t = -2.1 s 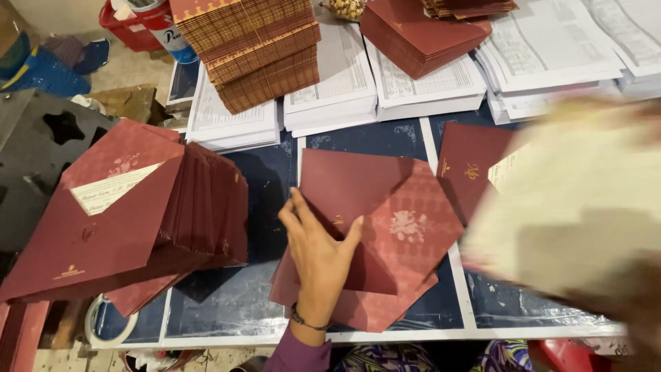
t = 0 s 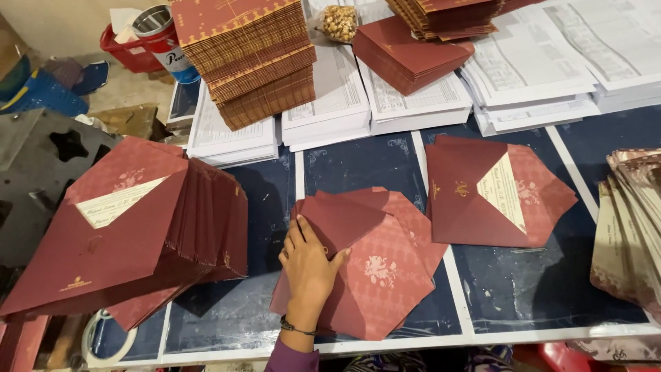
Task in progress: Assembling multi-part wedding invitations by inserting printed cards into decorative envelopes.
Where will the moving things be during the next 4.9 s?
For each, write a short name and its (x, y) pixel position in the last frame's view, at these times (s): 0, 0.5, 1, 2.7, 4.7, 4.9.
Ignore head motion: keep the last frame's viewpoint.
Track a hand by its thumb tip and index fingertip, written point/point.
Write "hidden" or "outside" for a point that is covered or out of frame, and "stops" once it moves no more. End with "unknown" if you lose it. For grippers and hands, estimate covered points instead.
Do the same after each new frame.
maroon envelope: (356, 263) (339, 250) (325, 229) (381, 234) (485, 191) (485, 191)
cream printed invitation card: hidden hidden hidden (406, 233) (509, 190) (509, 190)
maroon envelope: hidden hidden hidden hidden (351, 238) (370, 239)
left hand: (346, 250)/(298, 217) (326, 238)/(270, 213) (328, 214)/(262, 180) (380, 226)/(316, 193) (339, 235)/(268, 203) (361, 231)/(289, 199)

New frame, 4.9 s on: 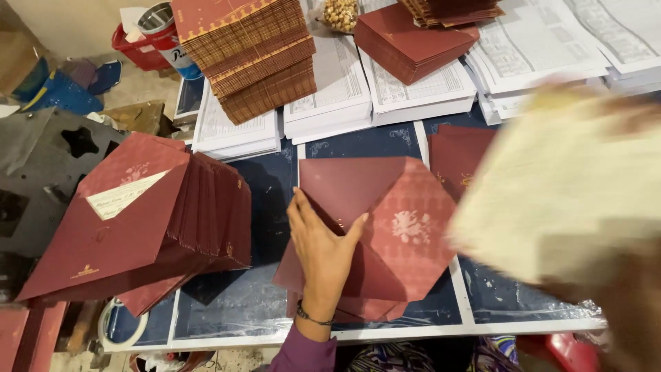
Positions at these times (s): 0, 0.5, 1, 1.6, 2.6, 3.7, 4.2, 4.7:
maroon envelope: (374, 227) (381, 232) (483, 195) (499, 182) (499, 182) hidden hidden hidden
cream printed invitation card: (563, 191) (462, 243) (488, 192) (514, 200) hidden hidden hidden hidden
maroon envelope: hidden hidden hidden (355, 242) (351, 251) (469, 216) stops
cream printed invitation card: hidden hidden hidden outside (459, 242) (498, 190) stops
maroon envelope: hidden hidden hidden hidden hidden (366, 243) (366, 243) (344, 233)
left hand: (365, 219)/(293, 188) (387, 226)/(317, 188) (373, 221)/(326, 192) (328, 235)/(279, 211) (366, 234)/(304, 204) (361, 251)/(304, 211) (367, 236)/(308, 195) (335, 224)/(276, 199)
right hand: (571, 243)/(578, 236) (506, 255)/(527, 222) (522, 209)/(539, 170) outside (506, 268)/(517, 235) unknown

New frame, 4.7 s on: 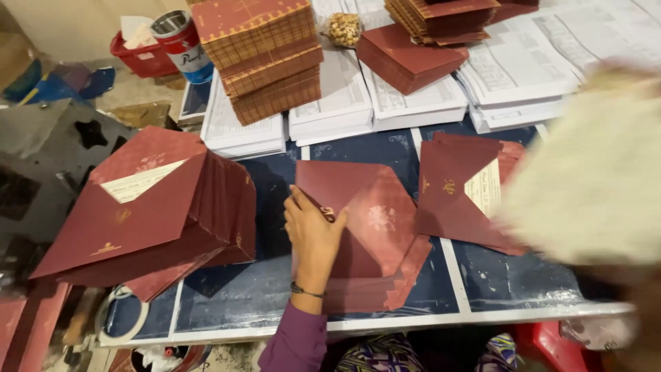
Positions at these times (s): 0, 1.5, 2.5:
maroon envelope: (353, 219) (374, 217) (381, 187)
cream printed invitation card: hidden (421, 222) (435, 178)
left hand: (345, 211)/(291, 186) (373, 212)/(315, 187) (343, 169)/(344, 160)

